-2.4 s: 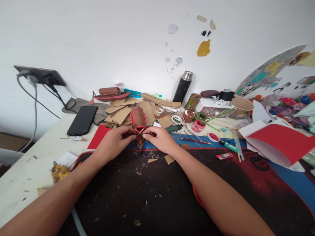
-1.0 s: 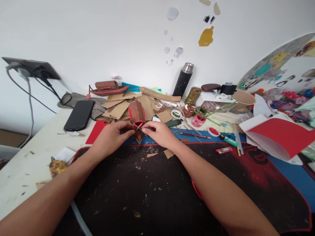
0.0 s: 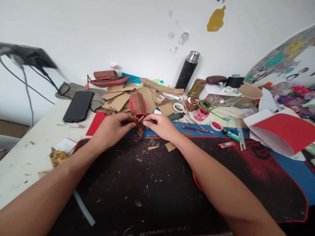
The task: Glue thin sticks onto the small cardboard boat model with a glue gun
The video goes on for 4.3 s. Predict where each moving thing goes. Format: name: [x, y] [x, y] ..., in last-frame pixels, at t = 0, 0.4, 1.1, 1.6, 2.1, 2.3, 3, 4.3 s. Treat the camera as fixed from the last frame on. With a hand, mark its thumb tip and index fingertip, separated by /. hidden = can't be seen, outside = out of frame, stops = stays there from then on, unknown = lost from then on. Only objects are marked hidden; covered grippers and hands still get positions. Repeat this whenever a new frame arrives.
thin red stick with brown paddle end: [140, 121] [140, 120] [140, 120] [141, 120] [144, 116] [150, 110] [129, 153] hidden
right hand: [143, 122]/[142, 124] [143, 122]/[142, 124] [143, 122]/[142, 124] [143, 122]/[142, 124] [145, 118]/[144, 120] [150, 110]/[149, 111] [135, 147]/[133, 150] [95, 179]/[101, 169]

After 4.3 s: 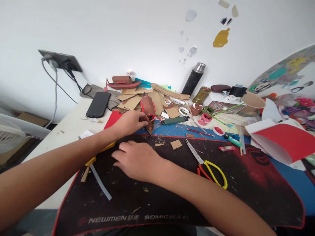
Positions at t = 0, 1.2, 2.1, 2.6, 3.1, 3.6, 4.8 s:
yellow hot glue gun: [93, 158] [91, 156] [111, 190] [129, 176] [154, 146] [165, 131] [163, 120]
thin red stick: [152, 120] [152, 120] [152, 119] [153, 119] [152, 119] [149, 115] [141, 115]
left hand: [146, 122]/[148, 123] [146, 122]/[148, 123] [147, 122]/[148, 123] [148, 123]/[148, 123] [148, 123]/[148, 123] [146, 119]/[145, 120] [145, 113]/[140, 113]
right hand: [113, 163]/[117, 157] [98, 150]/[97, 151] [124, 190]/[121, 179] [139, 182]/[136, 174] [164, 153]/[154, 153] [160, 139]/[161, 154] [159, 124]/[165, 144]

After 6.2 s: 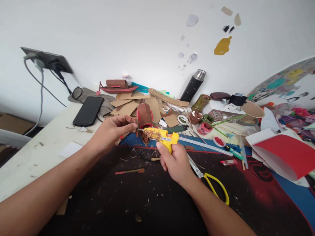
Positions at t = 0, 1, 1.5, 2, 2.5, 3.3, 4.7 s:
yellow hot glue gun: [161, 136] [162, 136] [161, 137] [161, 137] [161, 137] [161, 138] [170, 134]
thin red stick: [137, 127] [137, 129] [137, 129] [137, 129] [138, 129] [138, 129] [123, 110]
left hand: [140, 126]/[136, 125] [141, 127]/[137, 126] [141, 126]/[137, 125] [142, 127]/[137, 125] [142, 127]/[137, 126] [141, 126]/[137, 126] [125, 115]/[123, 114]
right hand: [156, 142]/[164, 164] [158, 142]/[164, 163] [157, 143]/[164, 163] [158, 143]/[165, 161] [157, 144]/[165, 162] [158, 144]/[166, 161] [164, 138]/[170, 160]

